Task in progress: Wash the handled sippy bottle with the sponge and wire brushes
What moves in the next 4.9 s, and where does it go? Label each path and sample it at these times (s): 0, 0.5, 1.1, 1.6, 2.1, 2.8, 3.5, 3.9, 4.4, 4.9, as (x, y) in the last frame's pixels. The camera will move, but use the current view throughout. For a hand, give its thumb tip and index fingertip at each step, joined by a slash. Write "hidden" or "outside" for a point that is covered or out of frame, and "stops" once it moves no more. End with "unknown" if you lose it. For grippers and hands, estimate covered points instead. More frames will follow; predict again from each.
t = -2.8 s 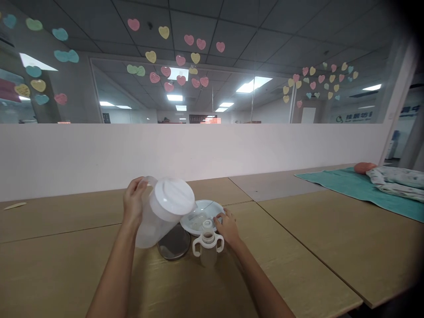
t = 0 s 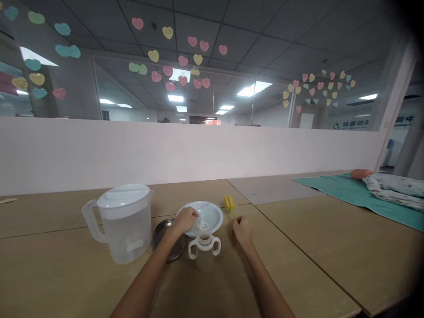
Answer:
yellow sponge brush with green handle: (233, 212) (220, 199) (216, 203) (205, 214) (216, 206) (217, 207) (208, 215) (208, 217) (205, 217) (208, 213)
clear spout with weighted straw: (197, 215) (198, 204) (195, 200) (186, 186) (176, 206) (158, 244) stops
clear dome bottle cap: (194, 221) (194, 221) (194, 221) (194, 221) (194, 221) (193, 220) (191, 206) (197, 209) (194, 212) (197, 206)
left hand: (194, 216)/(199, 218) (198, 206)/(197, 209) (196, 199)/(198, 206) (187, 189)/(189, 192) (170, 219)/(171, 222) (192, 220)/(192, 221) (189, 211)/(196, 188) (200, 220)/(199, 189) (197, 200)/(193, 213) (197, 215)/(198, 199)
right hand: (236, 219)/(234, 221) (228, 214)/(223, 211) (224, 215)/(220, 217) (217, 221)/(216, 224) (224, 214)/(226, 222) (225, 216)/(227, 224) (219, 221)/(219, 222) (219, 224)/(219, 222) (216, 226)/(218, 222) (219, 222)/(220, 221)

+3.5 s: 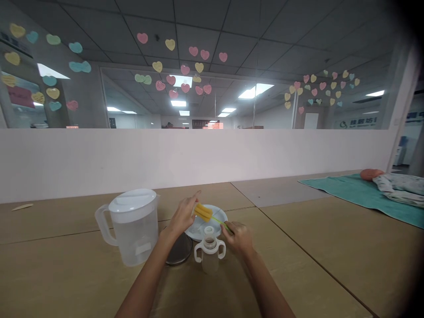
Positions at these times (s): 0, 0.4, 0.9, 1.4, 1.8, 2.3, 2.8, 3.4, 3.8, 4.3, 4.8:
yellow sponge brush with green handle: (213, 218) (213, 220) (210, 221) (213, 216) (215, 213) (218, 209) (219, 209) (217, 211) (217, 213) (218, 210) (220, 209)
clear dome bottle cap: (197, 209) (202, 213) (200, 216) (203, 210) (186, 203) (178, 233) stops
clear silicone nipple: hidden hidden hidden hidden hidden (198, 231) (196, 221) (195, 208) (193, 204) (195, 204) (173, 255)
left hand: (194, 214)/(201, 192) (206, 224)/(204, 193) (202, 203)/(199, 217) (203, 219)/(203, 203) (190, 209)/(186, 195) (176, 237)/(183, 224) (195, 229)/(196, 235) (197, 211)/(195, 211) (198, 205)/(196, 200) (198, 207)/(198, 203) (175, 237)/(178, 237)

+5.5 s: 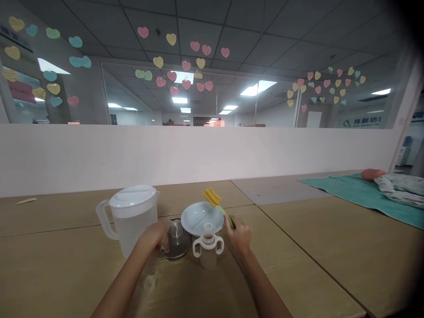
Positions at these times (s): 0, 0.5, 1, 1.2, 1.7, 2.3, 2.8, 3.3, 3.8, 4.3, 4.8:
yellow sponge brush with green handle: (219, 206) (218, 206) (218, 205) (217, 206) (219, 206) (211, 215) (218, 208) stops
clear silicone nipple: (151, 282) (153, 288) (176, 237) hidden hidden hidden hidden hidden hidden hidden hidden
white bottle collar ring: (208, 227) (208, 227) (208, 227) (208, 227) (199, 222) (189, 216) (175, 230) (178, 240) stops
left hand: (168, 255)/(165, 251) (164, 289)/(169, 285) (173, 238)/(176, 235) (177, 232)/(180, 224) (207, 229)/(209, 229) (192, 222)/(187, 214) (175, 235)/(178, 227) (176, 241)/(182, 235) (178, 241)/(182, 235) (178, 240)/(178, 229) (179, 242)/(178, 228)
right hand: (227, 216)/(228, 218) (226, 217)/(227, 219) (225, 216)/(226, 218) (225, 217)/(226, 219) (227, 217)/(226, 219) (222, 223)/(221, 226) (227, 219)/(227, 222) stops

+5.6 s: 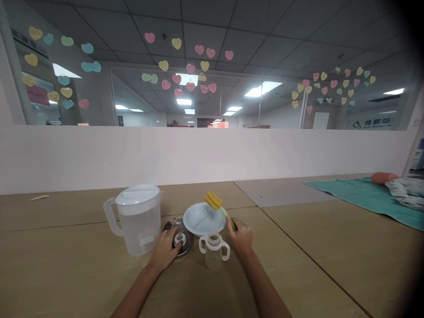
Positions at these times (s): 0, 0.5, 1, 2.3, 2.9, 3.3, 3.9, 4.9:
yellow sponge brush with green handle: (221, 208) (221, 208) (221, 207) (209, 225) (215, 219) (221, 223) (230, 228) (232, 233)
sippy bottle with white handles: (214, 251) (222, 255) (224, 262) (182, 224) (184, 218) (182, 218) (210, 249) (210, 251)
thin wire brush: (204, 219) (204, 219) (204, 219) (204, 219) (204, 219) (204, 219) (204, 219) (201, 199)
clear spout with weighted straw: (168, 234) (168, 234) (168, 234) (168, 234) (168, 234) (168, 234) (168, 234) (186, 196)
left hand: (181, 238)/(180, 227) (212, 260)/(210, 234) (227, 278)/(223, 254) (178, 235)/(192, 231) (180, 228)/(195, 221) (181, 228)/(192, 220) (212, 263)/(206, 240) unknown
right hand: (229, 219)/(229, 224) (228, 219)/(229, 224) (230, 219)/(229, 222) (224, 227)/(222, 227) (230, 220)/(229, 223) unknown

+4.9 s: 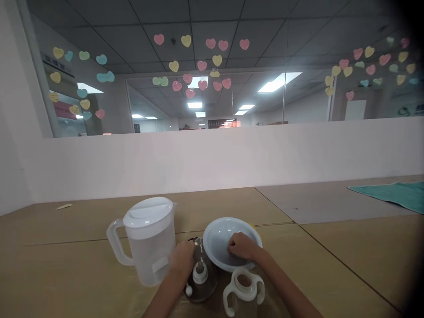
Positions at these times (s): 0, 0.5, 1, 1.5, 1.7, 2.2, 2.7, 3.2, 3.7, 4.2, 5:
thin wire brush: (233, 232) (246, 210) (287, 143) (289, 187) (292, 204) hidden hidden hidden hidden hidden hidden
clear spout with weighted straw: (206, 220) (214, 202) (221, 212) (221, 221) (220, 223) (225, 224) (230, 220) (238, 227) (235, 221) (232, 219) (242, 218)
right hand: (233, 249)/(230, 254) (242, 208)/(236, 210) (239, 189)/(235, 198) (233, 208)/(229, 207) (232, 210)/(227, 211) (236, 214)/(229, 216) (237, 215)/(230, 219) (253, 189)/(251, 210) (236, 199)/(234, 214) (233, 202)/(234, 218) (260, 200)/(267, 212)

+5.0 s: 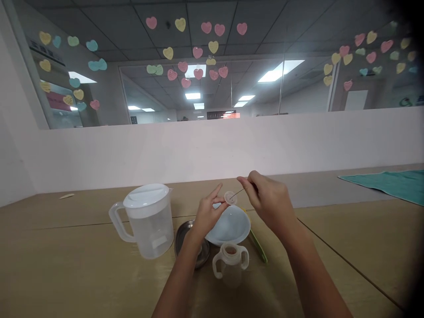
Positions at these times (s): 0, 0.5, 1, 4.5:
thin wire brush: (237, 193) (264, 201) (281, 206) hidden
clear spout with weighted straw: (229, 199) (226, 206) (221, 229) hidden
left hand: (229, 201)/(219, 182) (228, 210)/(230, 205) (218, 234)/(221, 238) unknown

